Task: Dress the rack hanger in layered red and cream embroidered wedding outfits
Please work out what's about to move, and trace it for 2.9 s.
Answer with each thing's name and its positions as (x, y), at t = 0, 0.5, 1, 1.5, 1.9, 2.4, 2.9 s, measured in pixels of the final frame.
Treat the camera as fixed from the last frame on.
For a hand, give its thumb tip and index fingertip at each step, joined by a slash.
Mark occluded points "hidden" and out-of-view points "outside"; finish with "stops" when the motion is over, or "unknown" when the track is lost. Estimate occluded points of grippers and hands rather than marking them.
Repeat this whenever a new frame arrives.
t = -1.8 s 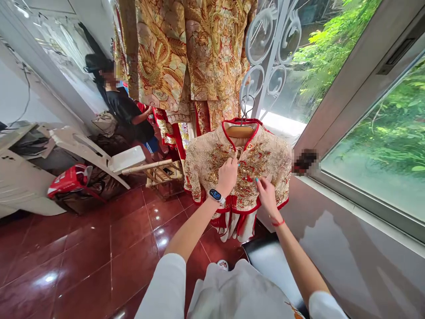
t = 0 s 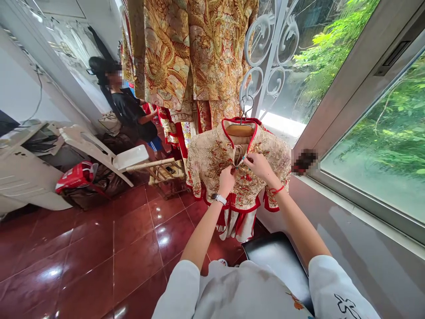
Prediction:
left hand: (236, 170)/(238, 172) (235, 177)/(235, 178) (231, 208)/(234, 211) (233, 217)/(234, 221) (233, 218)/(234, 222) (233, 209)/(235, 212) (232, 211)/(229, 217)
right hand: (245, 159)/(252, 165) (244, 157)/(249, 163) (251, 153)/(257, 159) (234, 192)/(240, 200) (234, 211)/(237, 214) (236, 208)/(238, 214) (233, 213)/(235, 219)

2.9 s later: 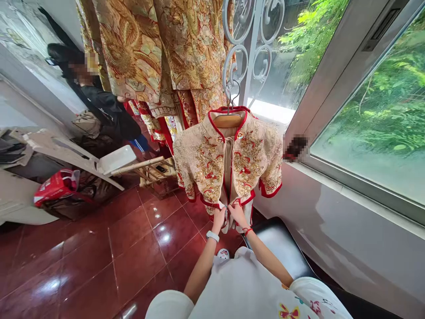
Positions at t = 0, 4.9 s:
cream embroidered jacket with red trim: (228, 160) (340, 278)
cream skirt with red piping: (228, 184) (235, 171)
left hand: (227, 205)/(224, 211) (231, 171)/(233, 172)
right hand: (229, 207)/(231, 212) (288, 199)/(292, 194)

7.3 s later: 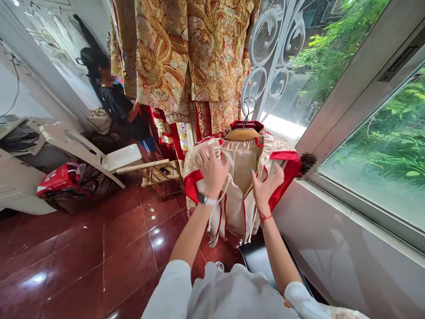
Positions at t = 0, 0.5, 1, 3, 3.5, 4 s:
cream skirt with red piping: (239, 188) (238, 181) (233, 188) hidden hidden outside
light wooden hanger: (242, 134) (242, 134) (242, 134) (242, 134) (245, 133) (279, 130)
left hand: (222, 160)/(216, 151) (192, 146)/(199, 148) (196, 152)/(199, 150) (206, 194)/(209, 186) (205, 148)/(205, 144) (214, 147)/(217, 142)
right hand: (254, 172)/(269, 165) (288, 149)/(284, 148) (267, 179)/(263, 176) unknown

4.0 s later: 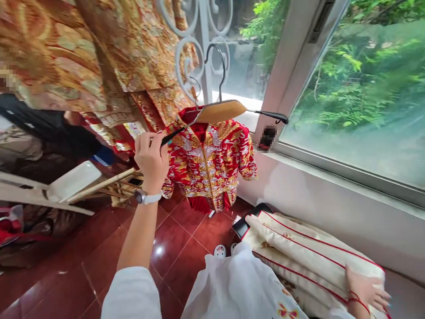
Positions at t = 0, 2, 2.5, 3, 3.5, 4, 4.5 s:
cream skirt with red piping: (312, 261) (278, 252) stops
light wooden hanger: (220, 111) hidden hidden (279, 247) stops
red embroidered jacket: (207, 161) (206, 155) (207, 157) (211, 165) (212, 169) (214, 168) (211, 166)
left hand: (166, 146)/(169, 138) (203, 146)/(203, 148) (205, 153)/(207, 154) (217, 219)/(221, 220) (217, 222)/(219, 224) (218, 218)/(218, 219) (141, 255)/(152, 249)

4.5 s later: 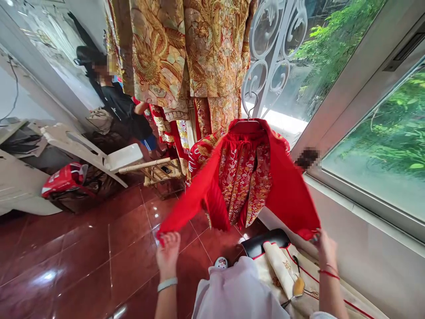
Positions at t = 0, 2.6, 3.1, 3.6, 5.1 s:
red embroidered jacket: (240, 173) hidden hidden hidden (351, 286)
red embroidered pleated skirt: (243, 182) hidden (230, 171) (238, 171) (239, 175)

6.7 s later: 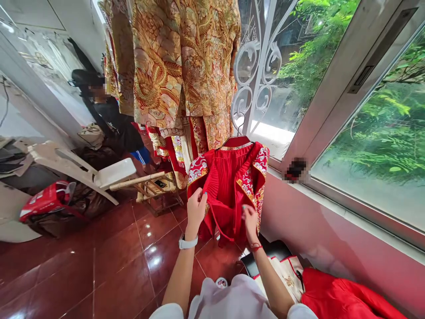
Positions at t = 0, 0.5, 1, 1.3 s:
red embroidered pleated skirt: (227, 191) (232, 189) (235, 196) (232, 233)
left hand: (207, 193)/(205, 200) (207, 158)/(207, 148) unknown
right hand: (243, 206)/(243, 208) (264, 155)/(268, 144) (266, 175)/(265, 175) (266, 221)/(261, 220)

